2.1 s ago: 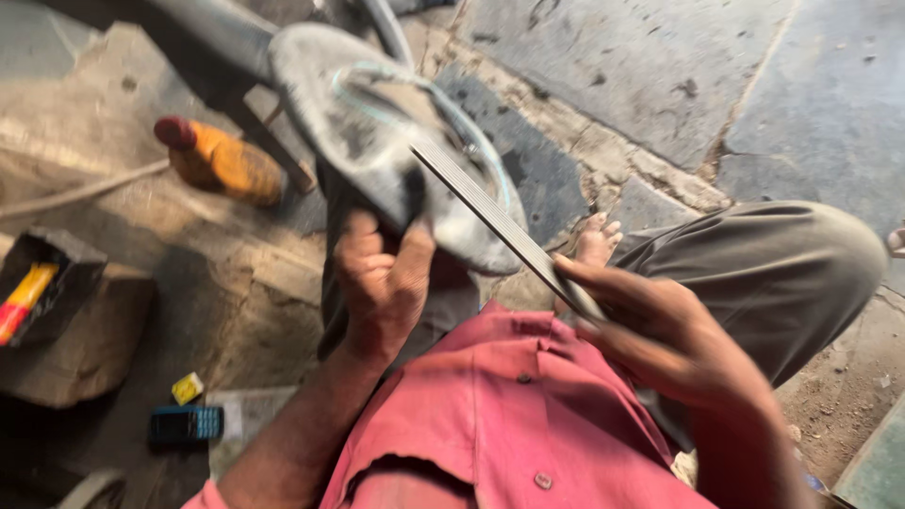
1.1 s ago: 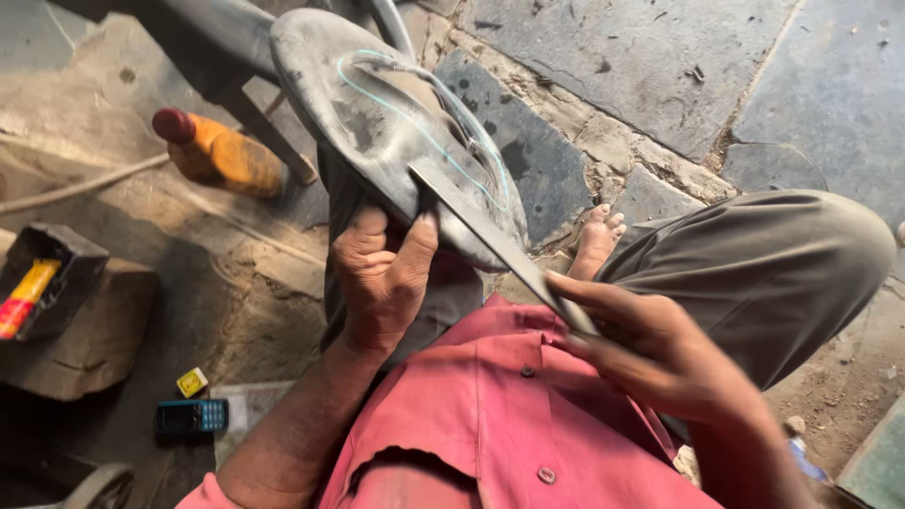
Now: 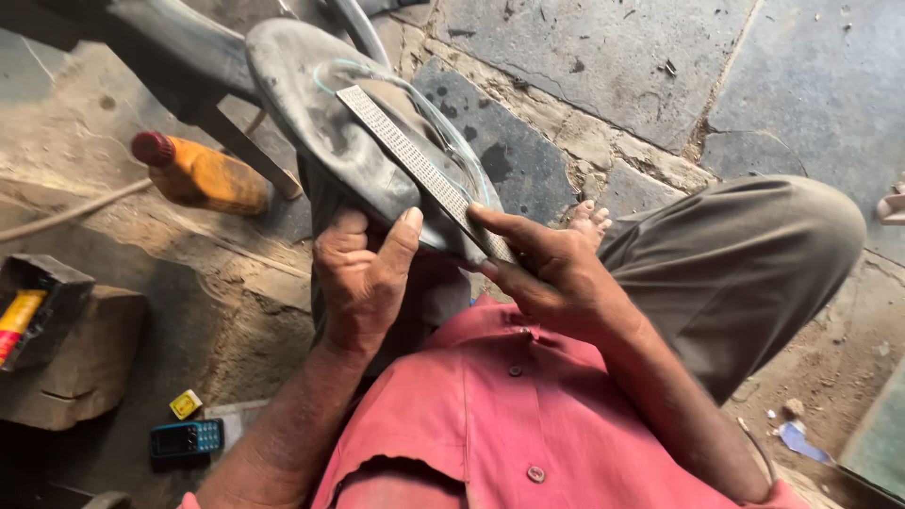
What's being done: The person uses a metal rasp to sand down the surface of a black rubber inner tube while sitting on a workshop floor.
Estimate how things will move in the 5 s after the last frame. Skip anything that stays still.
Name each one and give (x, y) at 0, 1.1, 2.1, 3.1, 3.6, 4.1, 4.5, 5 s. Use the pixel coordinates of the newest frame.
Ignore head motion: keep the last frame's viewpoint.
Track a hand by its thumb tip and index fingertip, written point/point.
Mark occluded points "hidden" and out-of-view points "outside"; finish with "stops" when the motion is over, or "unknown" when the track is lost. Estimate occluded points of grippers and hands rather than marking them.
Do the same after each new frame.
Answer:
black rubber inner tube: (356, 153) (354, 154) (369, 145) (352, 144) (358, 158) (380, 168) (389, 201) (385, 229)
flat metal rasp: (424, 174) (488, 237) (484, 245) (429, 207) (413, 185) (428, 186) (444, 201) (486, 180)
left hand: (413, 218)/(409, 217) (405, 219)/(389, 187) (416, 221)/(405, 186) (407, 219)/(400, 204) (406, 218)/(397, 216) (412, 223)/(393, 239) (353, 184)/(373, 223) (359, 248)/(379, 289)
right hand: (499, 282)/(487, 223) (558, 319)/(534, 258) (547, 332)/(524, 268) (510, 312)/(492, 252) (492, 297)/(477, 237) (489, 288)/(478, 228) (503, 288)/(482, 231) (536, 288)/(514, 235)

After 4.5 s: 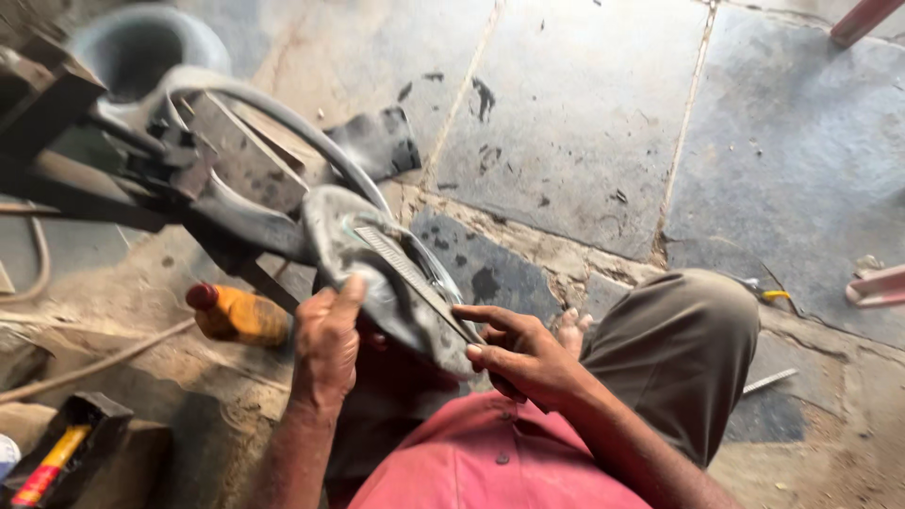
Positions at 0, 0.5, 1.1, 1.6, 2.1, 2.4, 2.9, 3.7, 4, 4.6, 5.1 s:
black rubber inner tube: (379, 290) (376, 311) (402, 312) (377, 328) (322, 365) (302, 369) (289, 369) (299, 320) (311, 295) (324, 286) (316, 288)
flat metal rasp: (421, 287) (450, 267) (489, 286) (350, 244) (281, 264) (253, 273) (309, 246) (365, 233) (395, 258) (380, 284) (376, 289)
left hand: (351, 279)/(368, 308) (356, 326)/(374, 361) (416, 344)/(416, 394) (386, 358)/(388, 410) (271, 382)/(299, 393) (233, 395)/(260, 381) (198, 389)/(224, 371) (267, 348)/(294, 383) (356, 329)/(337, 319) (366, 318)/(347, 299) (360, 319)/(343, 304)
right hand: (473, 350)/(455, 309) (497, 345)/(479, 309) (515, 342)/(501, 292) (414, 247)/(382, 240) (338, 262)/(308, 259) (308, 261)/(288, 262) (363, 250)/(334, 243) (424, 251)/(398, 229) (466, 323)/(447, 289) (459, 355)/(441, 312) (450, 356)/(428, 313)

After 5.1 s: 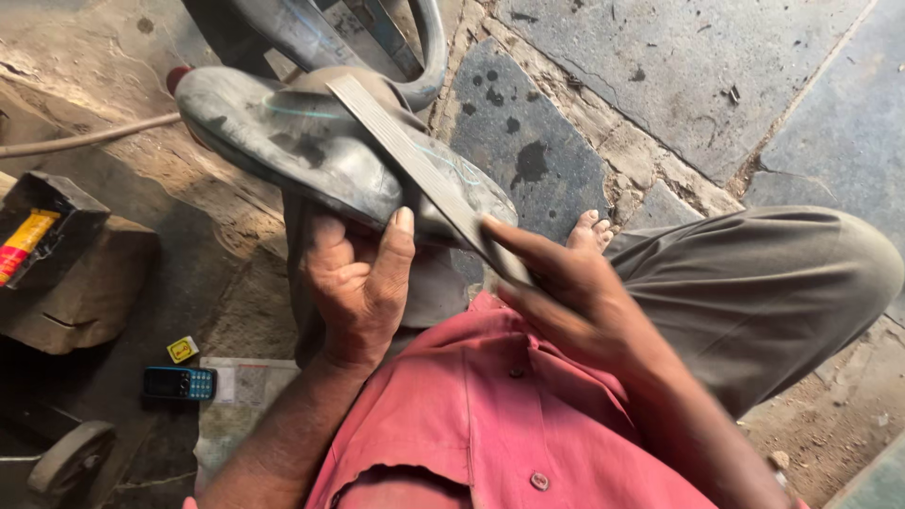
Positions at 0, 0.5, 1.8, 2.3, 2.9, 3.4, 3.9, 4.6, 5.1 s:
flat metal rasp: (427, 175) (442, 205) (444, 192) (473, 219) (455, 221) (428, 185) (421, 170) (479, 240) (459, 231)
left hand: (402, 219)/(380, 190) (399, 223)/(372, 195) (400, 218)/(381, 195) (400, 219)/(382, 199) (404, 222)/(395, 219) (401, 222)/(389, 256) (401, 229)/(395, 243) (406, 225)/(397, 253) (404, 226)/(404, 224)
right hand: (505, 296)/(489, 229) (518, 311)/(502, 248) (518, 301)/(503, 237) (543, 319)/(524, 251) (541, 321)/(520, 253) (515, 302)/(499, 237) (508, 289)/(494, 223) (548, 333)/(528, 265) (541, 329)/(522, 264)

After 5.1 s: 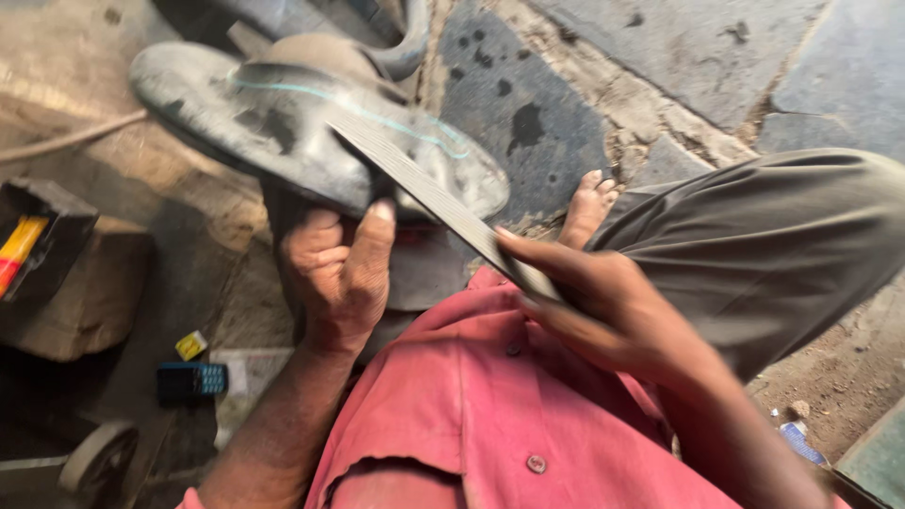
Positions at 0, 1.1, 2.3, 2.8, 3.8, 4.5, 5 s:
flat metal rasp: (441, 206) (428, 171) (412, 160) (404, 156) (430, 169) (442, 206) (429, 188)
left hand: (382, 206)/(382, 204) (372, 208)/(382, 198) (391, 198)/(383, 215) (391, 206)/(389, 205) (390, 205)/(380, 188) (400, 202)/(394, 188) (398, 206)/(398, 197)
right hand: (534, 302)/(510, 236) (512, 278)/(494, 211) (527, 293)/(503, 223) (501, 275)/(483, 207) (534, 289)/(509, 218) (532, 311)/(509, 240) (515, 298)/(497, 231)

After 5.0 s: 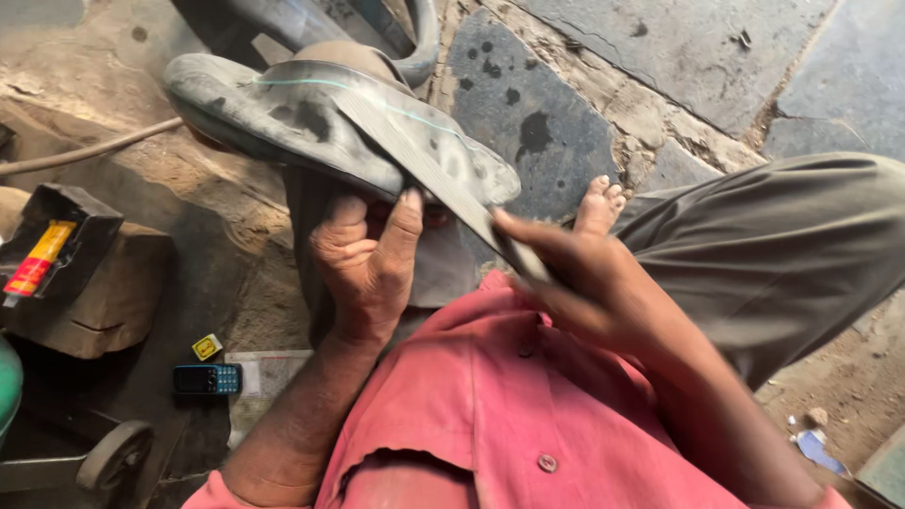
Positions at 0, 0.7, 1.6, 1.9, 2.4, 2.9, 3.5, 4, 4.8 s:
black rubber inner tube: (339, 133) (333, 142) (337, 137) (339, 132) (339, 142) (332, 152) (333, 133) (341, 129) (348, 135)
flat metal rasp: (441, 184) (471, 210) (466, 198) (422, 164) (432, 169) (440, 179) (482, 213) (465, 198) (492, 209)
left hand: (412, 201)/(411, 192) (405, 204)/(382, 174) (404, 201)/(375, 169) (406, 204)/(380, 165) (405, 208)/(379, 175) (397, 209)/(385, 212) (405, 205)/(392, 233) (408, 198)/(397, 215) (402, 207)/(388, 237)
right hand: (526, 291)/(508, 226) (555, 304)/(533, 231) (554, 300)/(528, 227) (539, 288)/(519, 217) (526, 283)/(506, 216) (539, 284)/(516, 216) (551, 301)/(528, 229) (546, 293)/(522, 223) (557, 298)/(531, 224)

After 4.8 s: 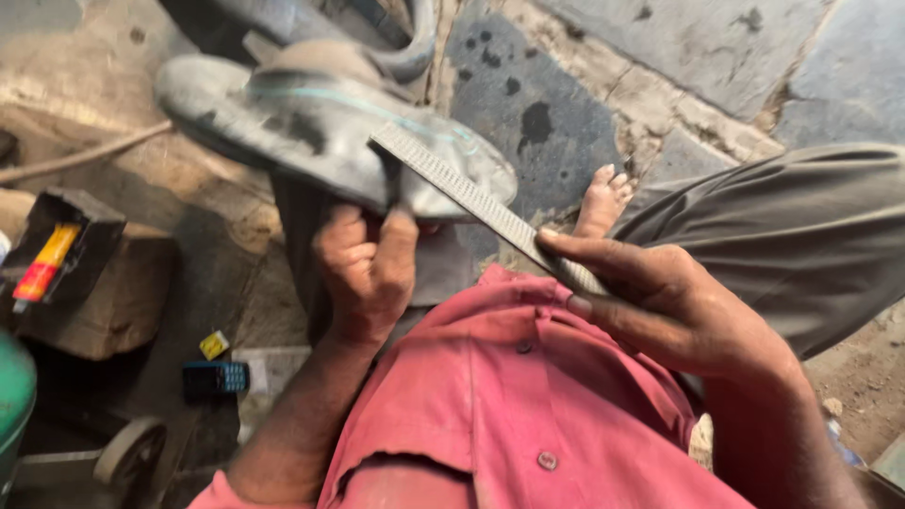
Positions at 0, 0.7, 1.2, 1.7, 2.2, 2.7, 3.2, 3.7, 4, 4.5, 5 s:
black rubber inner tube: (339, 139) (327, 147) (329, 137) (324, 139) (320, 145) (324, 142) (331, 135) (328, 135) (336, 144) (328, 144) (344, 134)
flat metal rasp: (486, 211) (413, 156) (431, 159) (445, 170) (476, 201) (491, 213) (493, 228) (474, 226) (474, 194) (484, 205) (502, 223)
left hand: (396, 210)/(383, 241) (401, 208)/(390, 208) (407, 203)/(395, 194) (409, 205)/(403, 209) (406, 208)/(403, 202) (407, 209)/(405, 195) (417, 212)/(418, 206) (409, 211)/(418, 208) (406, 210)/(406, 194) (408, 213)/(410, 214) (414, 212)/(418, 217)
right hand: (554, 300)/(526, 225) (507, 266)/(486, 205) (543, 270)/(522, 204) (548, 279)/(523, 211) (551, 292)/(524, 227) (561, 305)/(534, 231) (567, 312)/(539, 245) (552, 312)/(525, 241) (555, 292)/(531, 225) (557, 301)/(533, 229) (568, 314)/(543, 242)

